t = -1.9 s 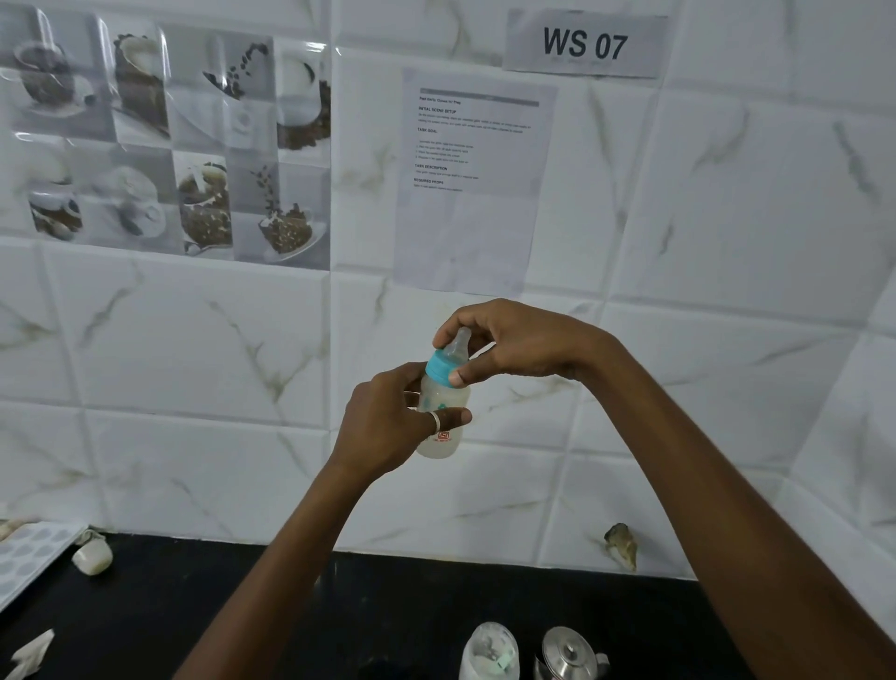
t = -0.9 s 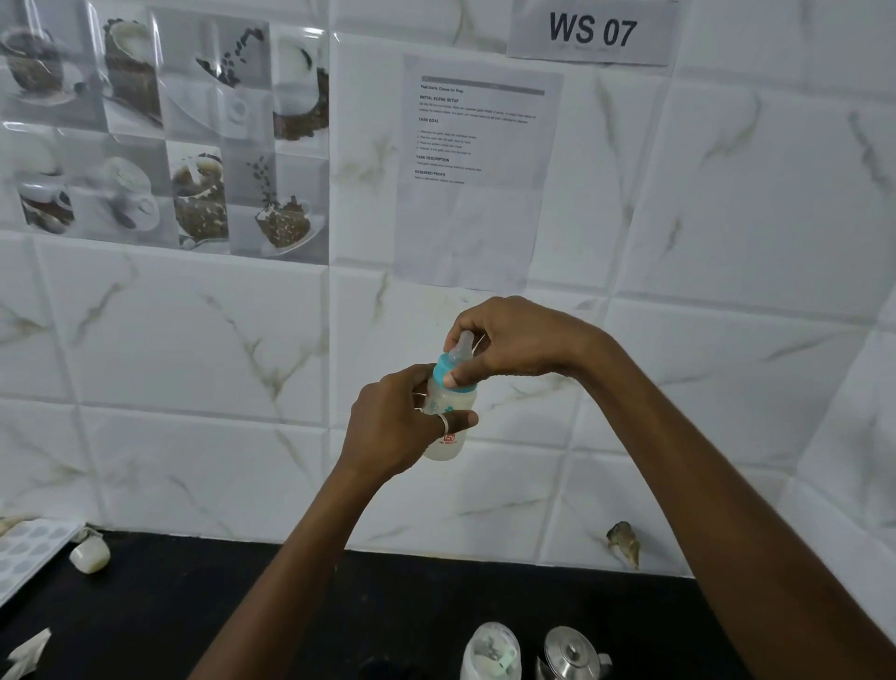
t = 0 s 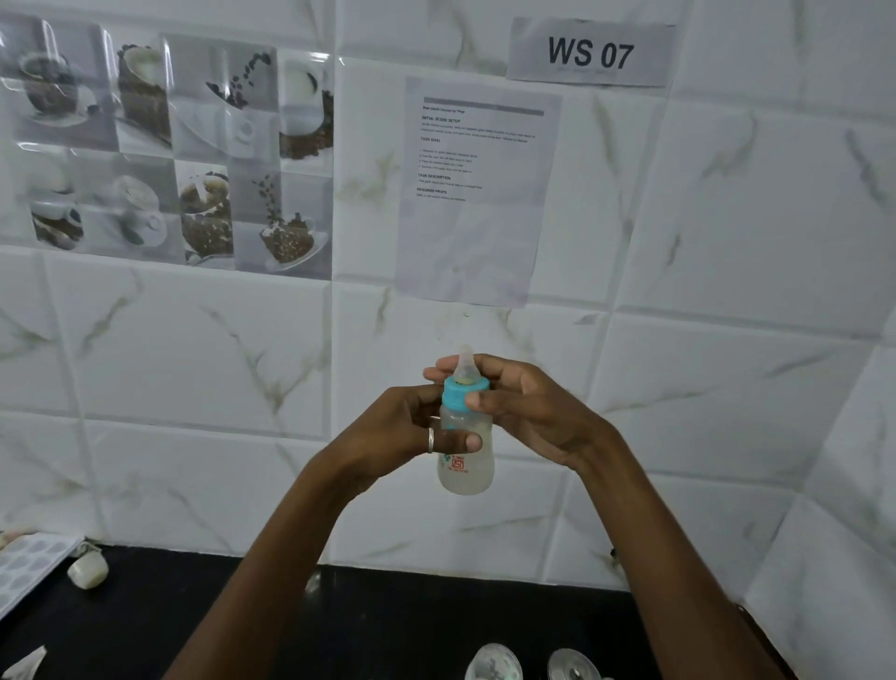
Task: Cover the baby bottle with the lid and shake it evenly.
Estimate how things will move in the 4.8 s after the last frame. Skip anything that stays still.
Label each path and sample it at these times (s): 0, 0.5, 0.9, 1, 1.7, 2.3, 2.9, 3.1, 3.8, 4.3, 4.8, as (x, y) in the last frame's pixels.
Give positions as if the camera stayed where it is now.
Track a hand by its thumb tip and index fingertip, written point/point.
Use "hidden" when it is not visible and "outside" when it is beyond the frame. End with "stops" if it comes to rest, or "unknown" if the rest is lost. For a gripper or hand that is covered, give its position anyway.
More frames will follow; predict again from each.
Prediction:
clear baby bottle: (465, 449) (450, 418) (459, 451) (461, 454) (460, 448) (459, 454) (448, 424) (447, 430) (450, 434) (455, 440) (549, 305)
blue bottle lid with teat: (465, 388) (462, 381) (457, 392) (458, 392) (463, 390) (464, 391) (463, 385) (461, 390) (459, 390) (466, 397) (606, 278)
left hand: (475, 435)/(478, 401) (474, 416)/(446, 390) (471, 436)/(472, 407) (468, 437)/(474, 406) (476, 434)/(459, 404) (469, 432)/(475, 409) (461, 418)/(453, 394) (462, 420)/(454, 404) (462, 423)/(448, 394) (462, 438)/(444, 390) (376, 365)/(360, 347)
right hand: (463, 398)/(442, 369) (436, 387)/(454, 372) (459, 390)/(459, 354) (464, 392)/(453, 359) (449, 396)/(454, 362) (455, 388)/(443, 371) (439, 379)/(447, 363) (436, 380)/(450, 371) (433, 405)/(456, 377) (432, 417)/(446, 400) (562, 273)/(548, 280)

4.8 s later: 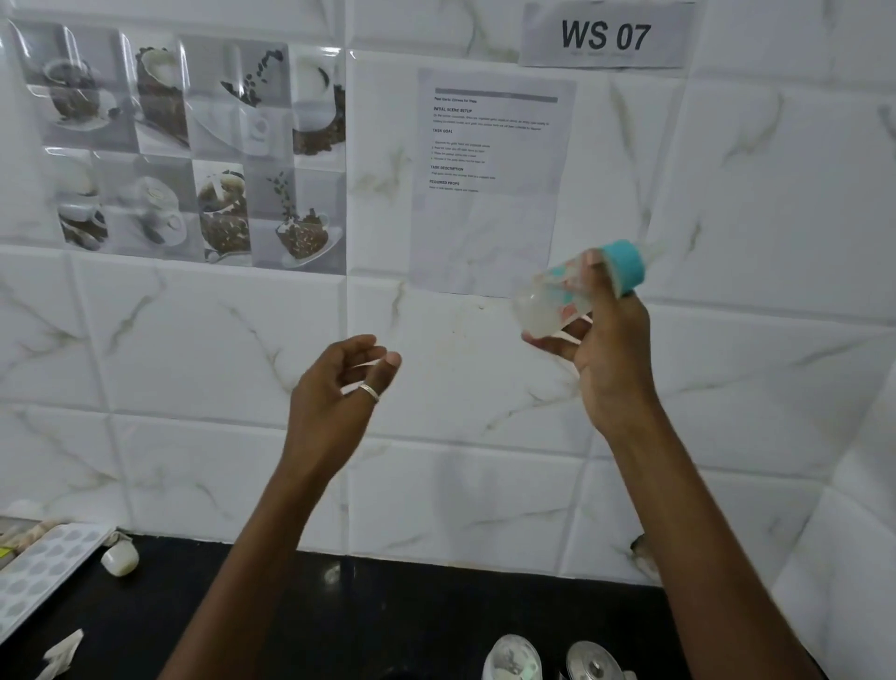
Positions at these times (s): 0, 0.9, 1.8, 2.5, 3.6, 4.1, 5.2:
clear baby bottle: (564, 294) (465, 387) (503, 361) (489, 406) (509, 387) (512, 387) (483, 419)
blue bottle lid with teat: (623, 265) (493, 334) (548, 328) (520, 360) (550, 350) (552, 350) (506, 373)
left hand: (391, 357)/(376, 340) (376, 361)/(369, 353) (398, 373)/(392, 364) stops
right hand: (577, 261)/(563, 269) (460, 360)/(462, 351) (517, 326)/(513, 324) (501, 371)/(500, 358) (517, 356)/(520, 348) (523, 362)/(523, 349) (487, 391)/(491, 372)

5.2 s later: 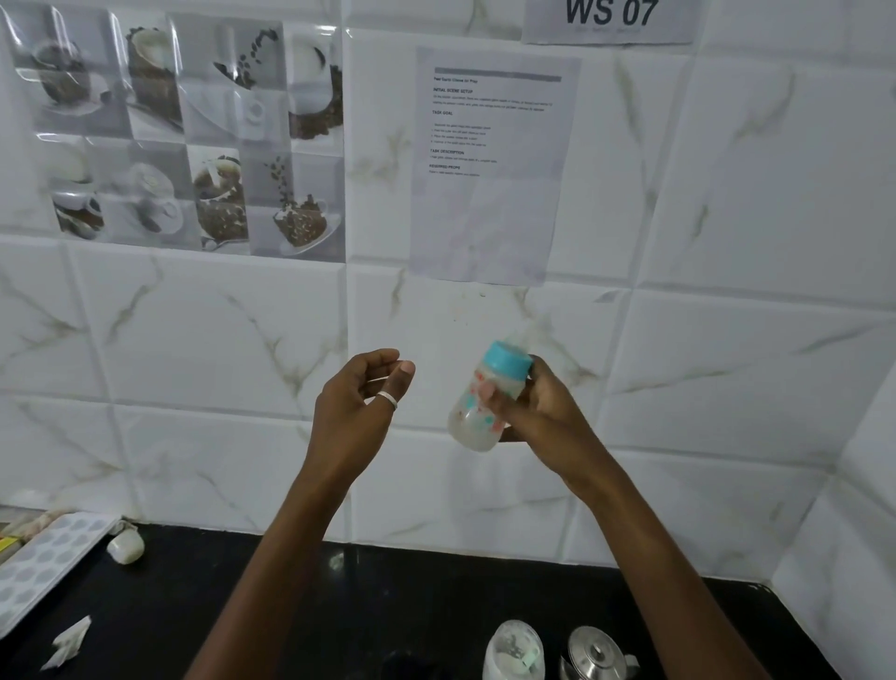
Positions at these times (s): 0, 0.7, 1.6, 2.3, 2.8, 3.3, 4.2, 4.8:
clear baby bottle: (486, 407) (501, 386) (491, 410) (509, 384) (493, 394) (528, 362) (513, 373) (500, 388)
blue bottle lid with teat: (508, 360) (539, 343) (517, 364) (553, 348) (524, 346) (576, 327) (554, 329) (535, 342)
right hand: (489, 378)/(493, 359) (510, 354)/(509, 345) (497, 382)/(499, 365) (523, 356)/(515, 349) (496, 373)/(502, 349) (537, 348)/(535, 330) (529, 345)/(524, 333) (512, 362)/(512, 345)

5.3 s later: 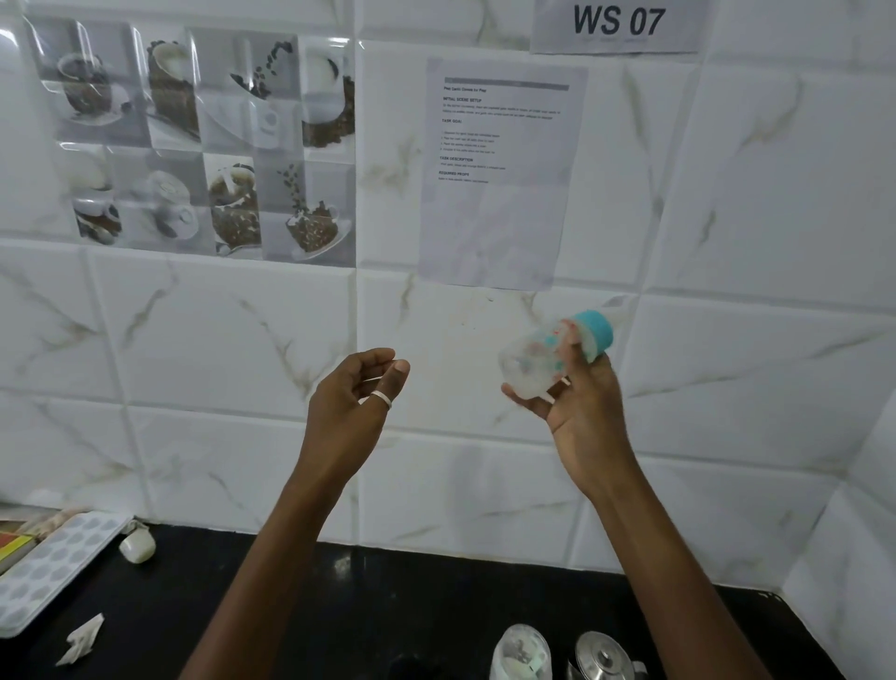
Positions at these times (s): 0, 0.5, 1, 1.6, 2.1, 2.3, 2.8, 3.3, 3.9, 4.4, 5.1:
clear baby bottle: (543, 359) (506, 400) (568, 353) (528, 379) (550, 355) (530, 376) (551, 352) (505, 388) (504, 389) (551, 351) (548, 356)
blue bottle lid with teat: (594, 331) (536, 350) (617, 323) (564, 336) (597, 324) (568, 333) (602, 324) (542, 342) (537, 340) (607, 325) (603, 328)
right hand: (562, 343)/(551, 333) (515, 375)/(515, 354) (587, 335)/(572, 326) (541, 358)/(539, 340) (564, 341)/(557, 328) (544, 354)/(542, 337) (569, 336)/(558, 326) (521, 366)/(521, 340) (516, 355)/(520, 341) (574, 334)/(564, 322) (566, 341)/(559, 328)

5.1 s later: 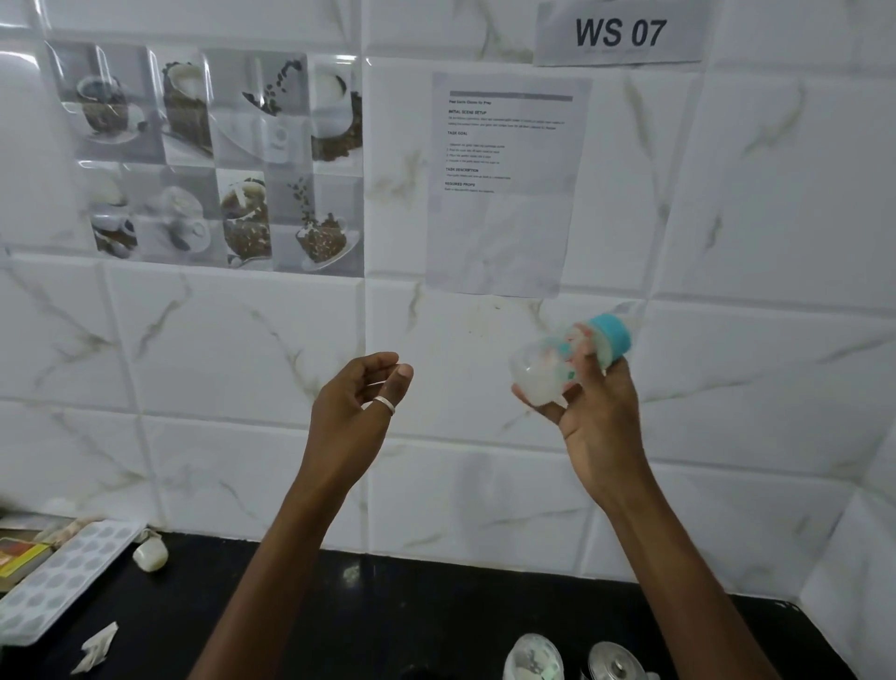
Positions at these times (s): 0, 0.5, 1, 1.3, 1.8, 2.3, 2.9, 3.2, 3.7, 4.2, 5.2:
clear baby bottle: (556, 363) (516, 406) (559, 363) (555, 366) (511, 417) (574, 366) (529, 405) (522, 403) (563, 366) (519, 400) (518, 390)
blue bottle lid with teat: (610, 335) (547, 358) (614, 336) (607, 338) (534, 366) (626, 339) (563, 359) (555, 356) (616, 341) (552, 353) (549, 340)
right hand: (573, 348)/(566, 336) (526, 381)/(529, 359) (570, 351)/(570, 333) (569, 351)/(569, 337) (510, 402)/(514, 370) (589, 352)/(583, 335) (543, 384)/(542, 361) (529, 378)/(534, 357) (581, 352)/(572, 338) (528, 377)/(532, 357) (523, 362)/(531, 346)

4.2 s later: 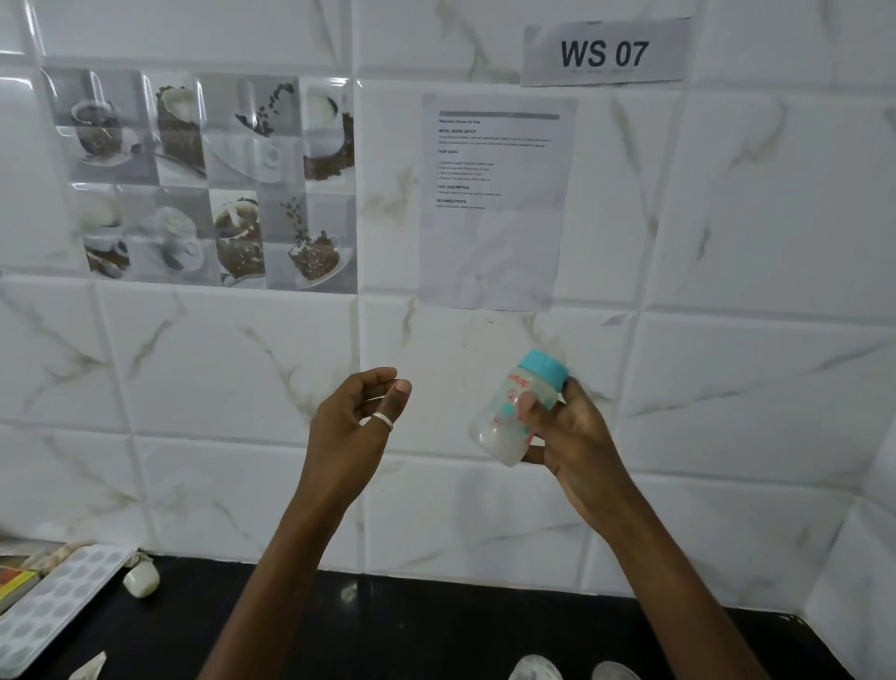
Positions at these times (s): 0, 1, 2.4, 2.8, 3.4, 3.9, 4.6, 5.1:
clear baby bottle: (512, 416) (512, 406) (512, 420) (531, 399) (516, 424) (544, 391) (507, 436) (559, 382)
blue bottle lid with teat: (545, 369) (541, 356) (540, 368) (568, 353) (543, 371) (582, 350) (531, 382) (606, 352)
right hand: (521, 393)/(525, 372) (515, 379)/(523, 361) (518, 395)/(522, 370) (541, 373)/(540, 355) (519, 400)/(525, 371) (547, 377)/(555, 349) (509, 414)/(519, 383) (572, 367)/(569, 353)

